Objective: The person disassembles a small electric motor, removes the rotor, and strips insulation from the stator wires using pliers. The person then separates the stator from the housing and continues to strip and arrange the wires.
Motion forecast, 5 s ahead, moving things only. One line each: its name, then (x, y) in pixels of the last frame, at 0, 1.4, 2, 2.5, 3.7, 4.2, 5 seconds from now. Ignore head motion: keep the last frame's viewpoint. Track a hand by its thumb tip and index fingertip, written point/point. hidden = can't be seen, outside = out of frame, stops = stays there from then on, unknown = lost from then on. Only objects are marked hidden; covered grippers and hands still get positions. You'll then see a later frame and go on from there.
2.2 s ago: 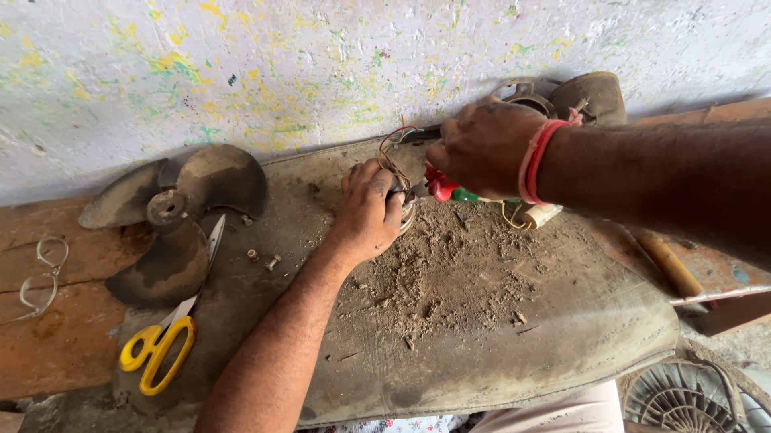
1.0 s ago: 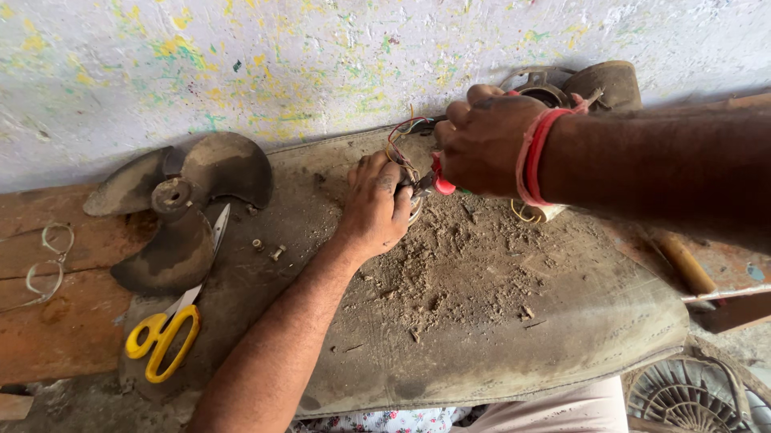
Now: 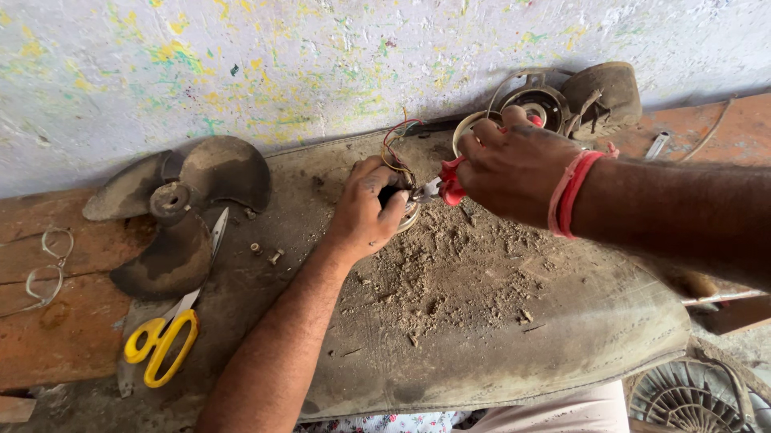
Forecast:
red-handled pliers: (452, 182) (474, 211) (488, 187) (454, 182) (426, 170) (414, 171) (511, 238)
right hand: (492, 191)/(487, 165) (490, 239)/(504, 237) (498, 213)/(506, 194) (490, 201)/(496, 178) (480, 176)/(472, 152) (470, 181)/(459, 152) (524, 271)/(528, 254)

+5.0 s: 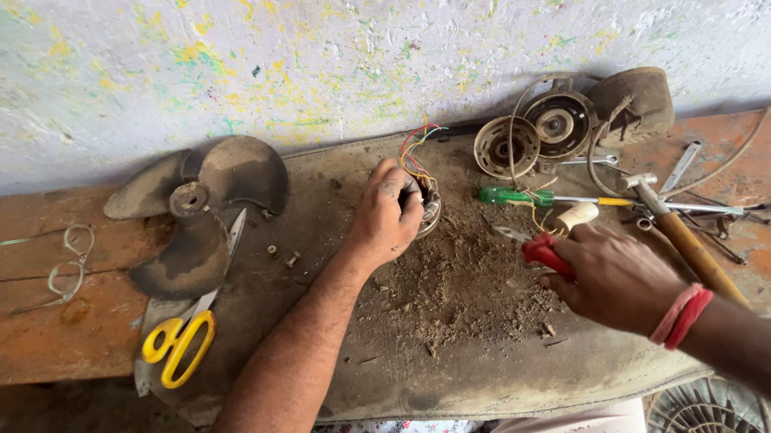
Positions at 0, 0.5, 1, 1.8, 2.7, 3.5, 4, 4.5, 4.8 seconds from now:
red-handled pliers: (540, 250) (547, 234) (547, 234) hidden hidden hidden hidden hidden hidden
right hand: (547, 281)/(550, 262) (500, 247)/(495, 211) (447, 219)/(441, 198) (446, 218)/(454, 212) (449, 212)/(439, 201) (456, 214)/(441, 193) (456, 204)/(447, 198) (450, 222)/(450, 211) (449, 219)/(449, 211)

